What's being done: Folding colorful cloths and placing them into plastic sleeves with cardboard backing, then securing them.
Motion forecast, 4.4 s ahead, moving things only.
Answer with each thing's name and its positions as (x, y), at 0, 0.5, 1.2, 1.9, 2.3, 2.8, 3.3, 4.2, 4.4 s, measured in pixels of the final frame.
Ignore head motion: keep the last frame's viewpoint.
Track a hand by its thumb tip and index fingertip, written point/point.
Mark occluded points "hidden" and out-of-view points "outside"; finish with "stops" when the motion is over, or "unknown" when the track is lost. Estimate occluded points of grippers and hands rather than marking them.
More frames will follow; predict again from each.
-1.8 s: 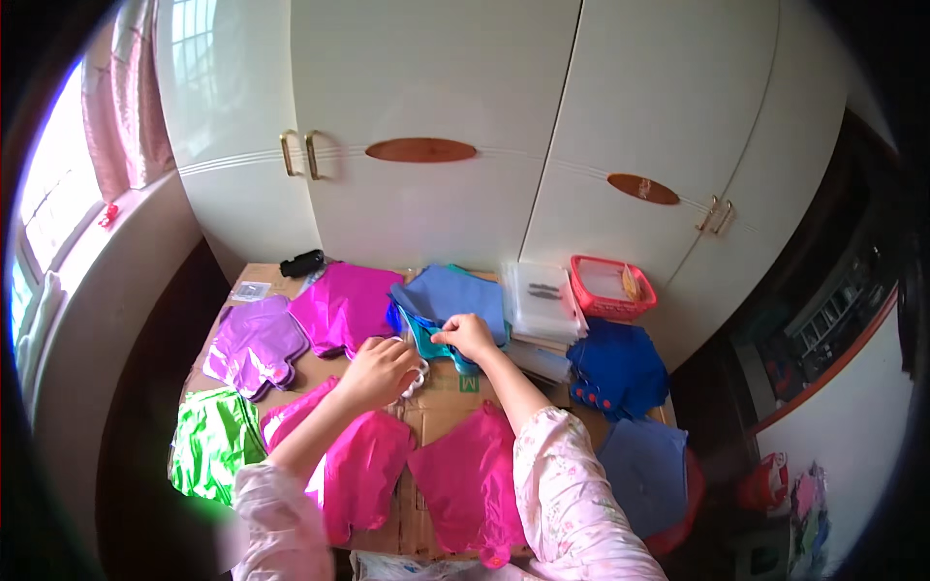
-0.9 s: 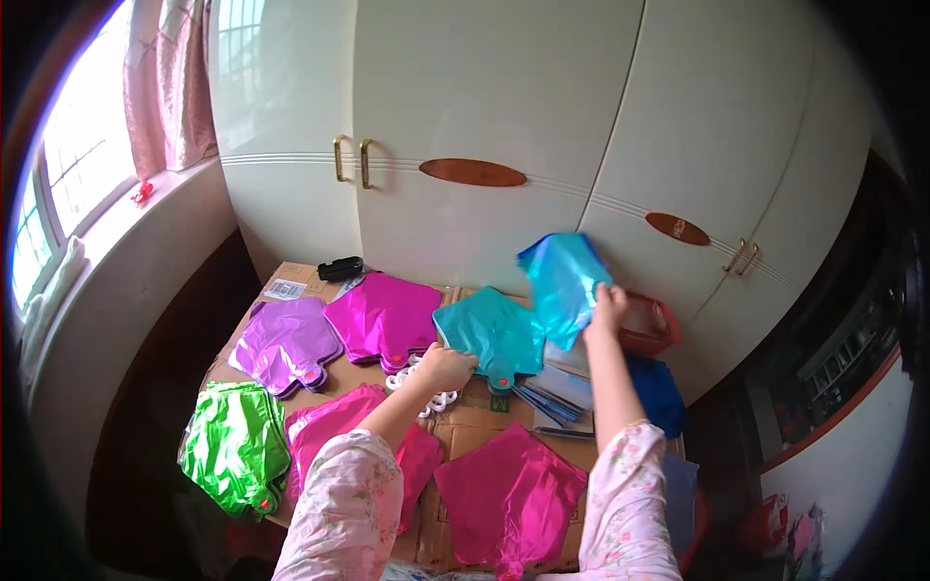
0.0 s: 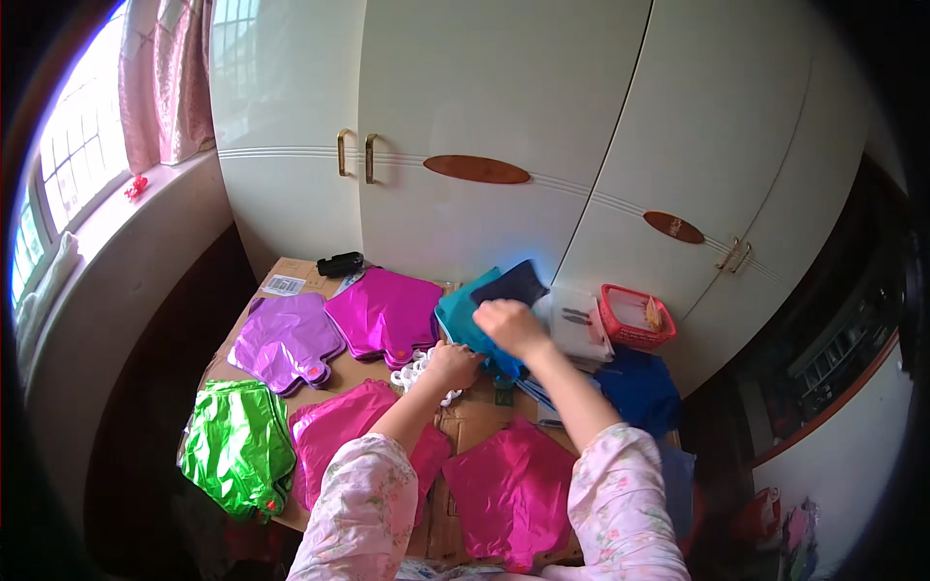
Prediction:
bunch of foil star balloons with blue top sheet: (510, 301) (496, 321) (547, 211) (379, 304) (383, 301) (474, 218) (302, 305) (294, 326) (302, 294)
left hand: (474, 371)/(477, 365) (461, 374)/(459, 365) (472, 366)/(467, 346) (351, 363)/(352, 348) (359, 350)/(358, 343) (375, 360)/(381, 344) (269, 372)/(270, 364) (272, 380)/(269, 368) (281, 386)/(269, 357)
right hand: (486, 322)/(488, 322) (472, 351)/(475, 352) (504, 238)/(496, 228) (370, 342)/(373, 341) (370, 338)/(379, 335) (516, 224)/(519, 232) (303, 362)/(305, 361) (283, 368)/(290, 363) (321, 308)/(325, 312)

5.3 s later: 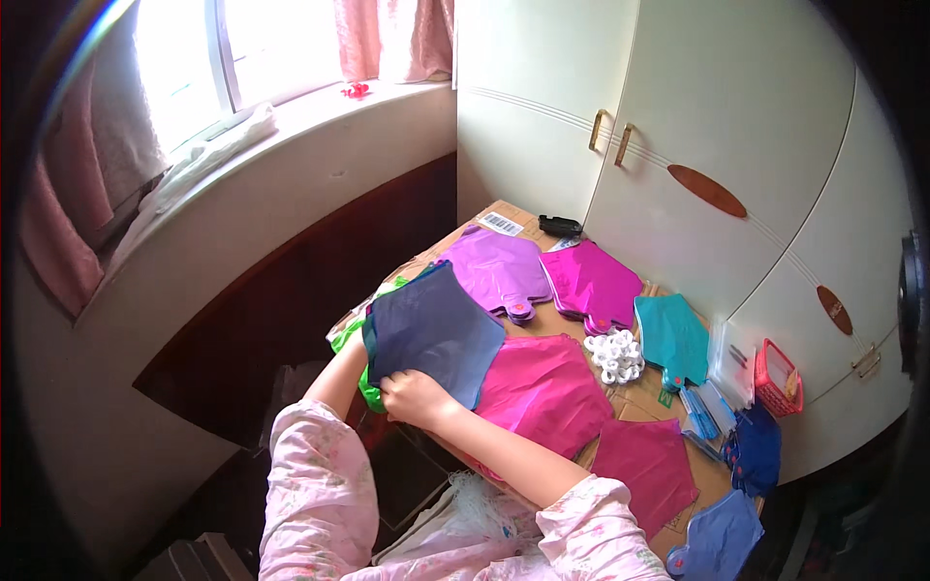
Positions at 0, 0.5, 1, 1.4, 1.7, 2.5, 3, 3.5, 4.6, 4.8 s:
bunch of foil star balloons with blue top sheet: (432, 334) (424, 337) (433, 337) (443, 328) (478, 277) (646, 485) (636, 480) (618, 484) (610, 499) (607, 502)
left hand: (411, 357)/(412, 323) (362, 351)/(339, 326) (358, 348)/(337, 332) (397, 388)/(398, 375) (414, 396)/(400, 363) (600, 493)/(606, 465) (577, 486)/(585, 449) (523, 555)/(532, 547) (557, 555)/(564, 574) (562, 556)/(567, 576)
right hand: (391, 401)/(397, 400) (398, 395)/(402, 397) (406, 394)/(411, 387) (406, 375)/(414, 367) (498, 288)/(499, 296) (583, 531)/(582, 522) (619, 540)/(660, 519) (649, 483)/(682, 449) (642, 437)/(644, 429) (638, 434)/(638, 446)

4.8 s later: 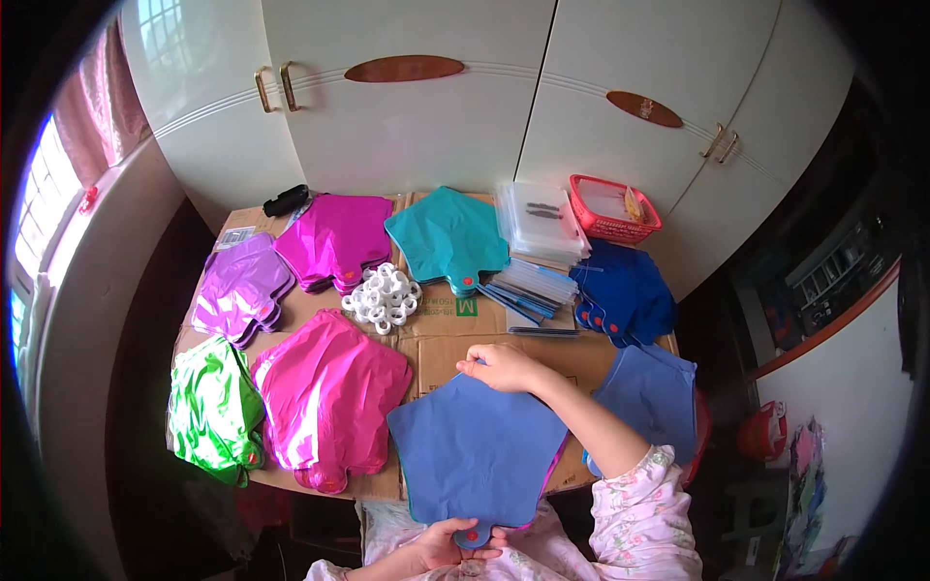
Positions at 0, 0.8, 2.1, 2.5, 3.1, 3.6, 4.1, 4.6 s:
bunch of foil star balloons with blue top sheet: (475, 446) (483, 443) (484, 404) (493, 406) (503, 403) stops
left hand: (473, 518)/(498, 530) (482, 505)/(498, 519) (453, 451)/(446, 443) (443, 423)/(424, 418) (470, 429)/(460, 425) (469, 436)/(467, 411) (462, 438)/(471, 375) (462, 441)/(469, 378)
right hand: (457, 363)/(473, 370) (476, 357)/(492, 359) (470, 404)/(469, 375) (464, 411)/(454, 379) (484, 393)/(478, 375) (483, 381)/(493, 374) (490, 384)/(496, 377) (490, 384)/(495, 377)

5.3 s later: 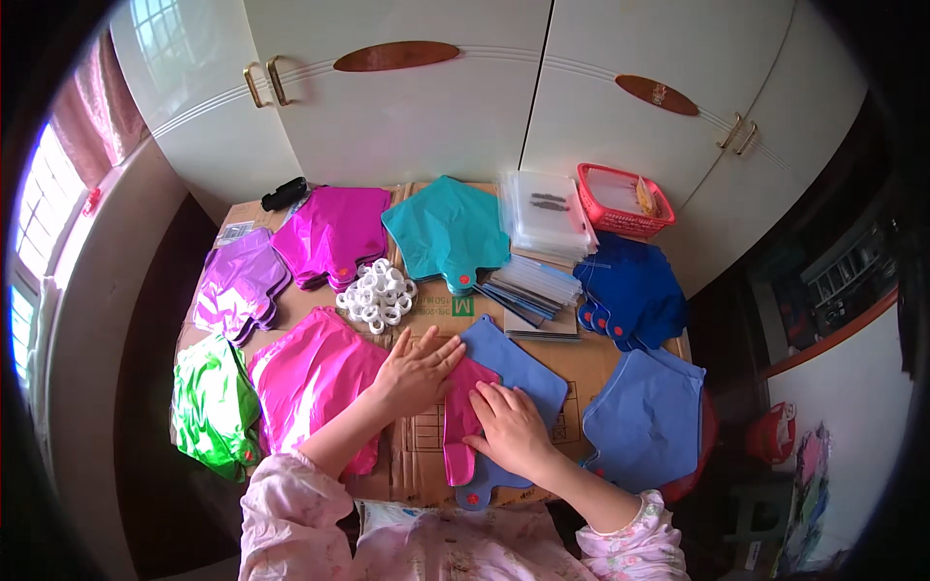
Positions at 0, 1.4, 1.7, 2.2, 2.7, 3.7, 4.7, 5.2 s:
bunch of foil star balloons with blue top sheet: (501, 407) (500, 410) (500, 409) (502, 420) (498, 415) (474, 411) stops
left hand: (452, 386)/(460, 345) (447, 482)/(466, 392) (457, 453)/(469, 366) (472, 475)/(486, 404) (484, 472)/(493, 398) (469, 413)/(463, 391) (451, 399)/(440, 394) (449, 392)/(439, 387)
right hand: (469, 439)/(475, 393) (470, 442)/(477, 392) (470, 445)/(474, 397) (515, 388)/(531, 362) (532, 381)/(544, 367) (488, 440)/(493, 405) (481, 459)/(479, 432) (479, 459)/(476, 431)

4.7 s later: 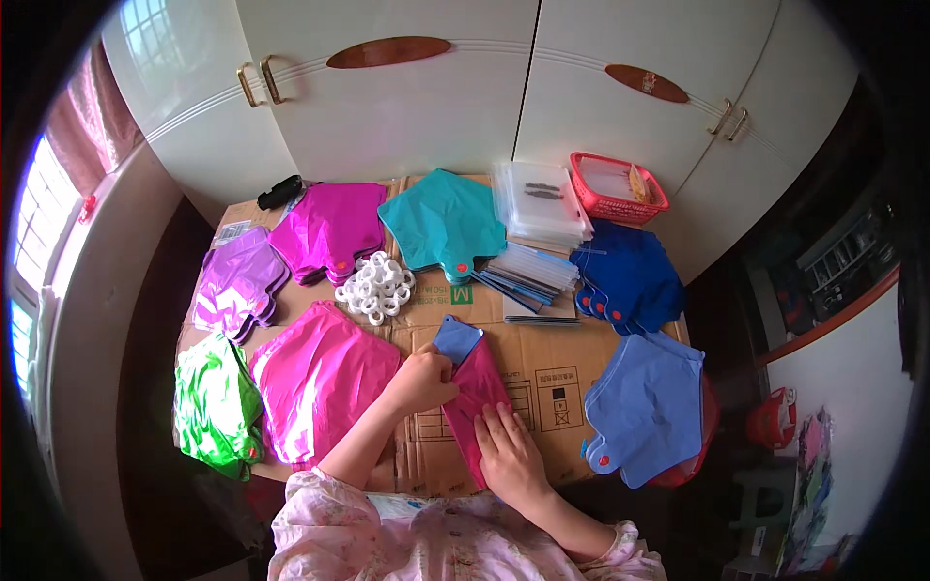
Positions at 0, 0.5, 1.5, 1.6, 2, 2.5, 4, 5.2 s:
dark pink foil star balloon: (475, 404) (472, 404) (473, 404) (473, 404) (472, 405) (469, 392) (482, 428) (479, 410)
left hand: (452, 388)/(442, 384) (451, 382)/(441, 378) (446, 386)/(438, 380) (446, 386)/(438, 380) (448, 379)/(444, 369) (484, 418)/(501, 393) (484, 385)/(467, 330) (474, 386)/(455, 333)
right hand: (484, 447)/(481, 420) (482, 447)/(478, 419) (481, 450)/(477, 422) (481, 450)/(477, 422) (481, 451)/(477, 423) (479, 453)/(475, 428) (496, 386)/(489, 367) (479, 463)/(485, 438)

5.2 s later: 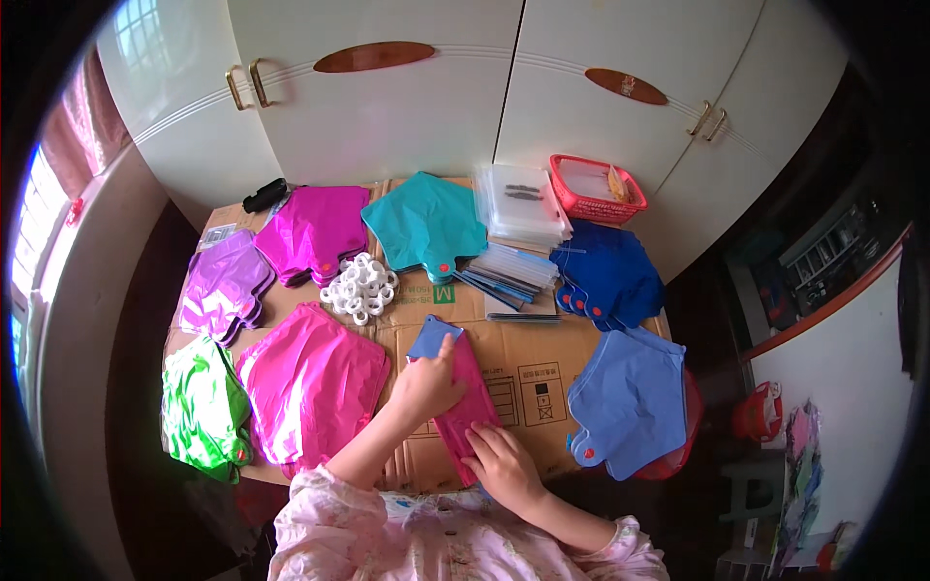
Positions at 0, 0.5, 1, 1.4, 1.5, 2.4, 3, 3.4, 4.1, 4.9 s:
bunch of foil star balloons with blue top sheet: (459, 399) (455, 397) (456, 391) (455, 393) (455, 393) (461, 403) (483, 432) (488, 437) stops
dark pink foil star balloon: (465, 407) (460, 402) (461, 396) (458, 397) (458, 397) (463, 415) (483, 432) (488, 437) stops
left hand: (459, 384)/(439, 331) (436, 404)/(417, 376) (443, 411)/(419, 404) (444, 411)/(423, 408) (444, 411)/(423, 408) (444, 414)/(431, 410) (442, 431)/(456, 410) (439, 444)/(453, 413) (456, 479)/(456, 419) (456, 488)/(461, 425)
right hand: (466, 460)/(472, 434) (466, 459)/(467, 437) (465, 449)/(461, 427) (472, 434)/(465, 416) (472, 432)/(465, 413) (475, 426)/(477, 399) (472, 454)/(479, 413) (469, 453)/(479, 414) (481, 464)/(477, 420) (493, 404)/(475, 394)

